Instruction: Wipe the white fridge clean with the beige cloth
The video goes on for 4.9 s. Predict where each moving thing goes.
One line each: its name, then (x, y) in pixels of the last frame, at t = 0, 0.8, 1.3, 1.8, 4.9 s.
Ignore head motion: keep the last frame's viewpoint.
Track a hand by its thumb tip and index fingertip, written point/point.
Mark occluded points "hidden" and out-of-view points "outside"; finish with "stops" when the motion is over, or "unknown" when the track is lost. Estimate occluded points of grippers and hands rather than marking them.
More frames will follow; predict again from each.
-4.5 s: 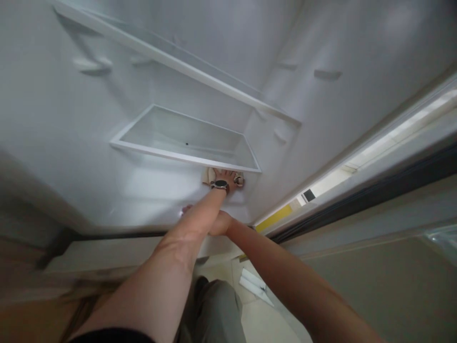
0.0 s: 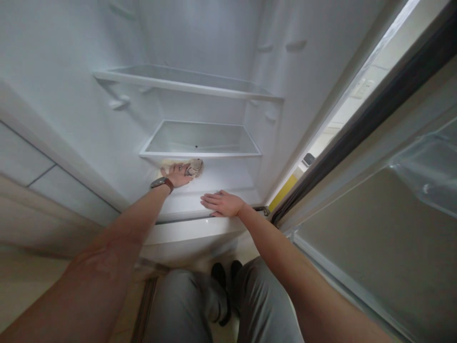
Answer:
beige patterned cloth: (184, 168) (185, 175) (207, 175) (227, 175) outside
left hand: (192, 176)/(188, 165) (200, 184)/(192, 172) unknown
right hand: (210, 217)/(202, 204) (209, 217)/(201, 205) (210, 210)/(207, 203) (210, 217)/(204, 207) outside

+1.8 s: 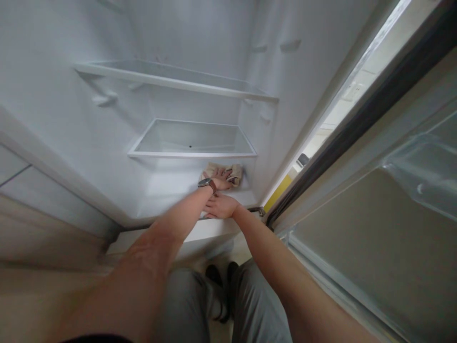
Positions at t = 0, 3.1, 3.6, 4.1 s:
beige patterned cloth: (223, 175) outside outside outside
left hand: (230, 182)/(227, 170) outside outside/(222, 334) outside
right hand: (205, 218)/(199, 209) outside outside/(271, 339) outside

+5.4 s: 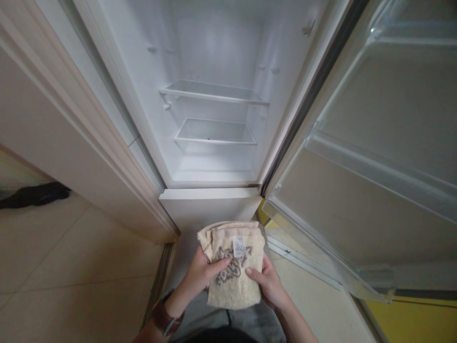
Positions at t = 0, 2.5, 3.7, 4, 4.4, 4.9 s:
beige patterned cloth: (233, 263) hidden (233, 128) (223, 133) (220, 138) (219, 130)
left hand: (232, 257)/(229, 237) (199, 183)/(200, 178) (199, 171)/(198, 164) stops

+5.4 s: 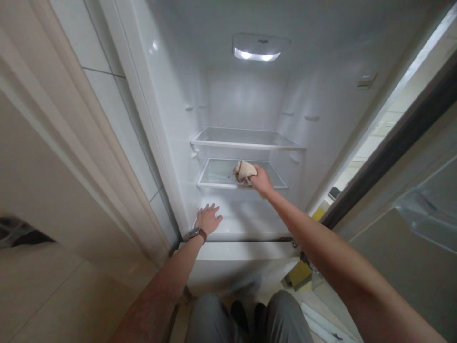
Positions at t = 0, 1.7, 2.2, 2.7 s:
beige patterned cloth: (245, 172) (291, 225) (280, 211) (248, 180)
right hand: (249, 176)/(245, 171) (292, 211)/(292, 206) (281, 199)/(280, 195) (237, 178)/(235, 178)

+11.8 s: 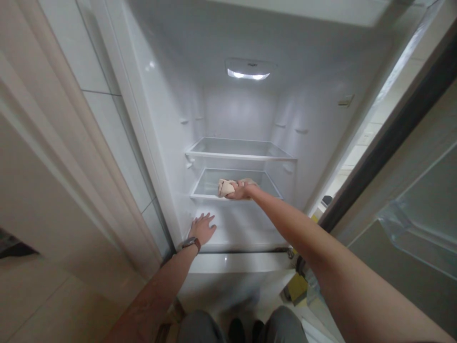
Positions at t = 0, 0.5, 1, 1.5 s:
beige patterned cloth: (234, 188) (234, 186) (230, 181) (227, 172)
right hand: (225, 198)/(229, 184) (224, 194)/(229, 180) (223, 188)/(229, 176) (220, 176)/(226, 169)

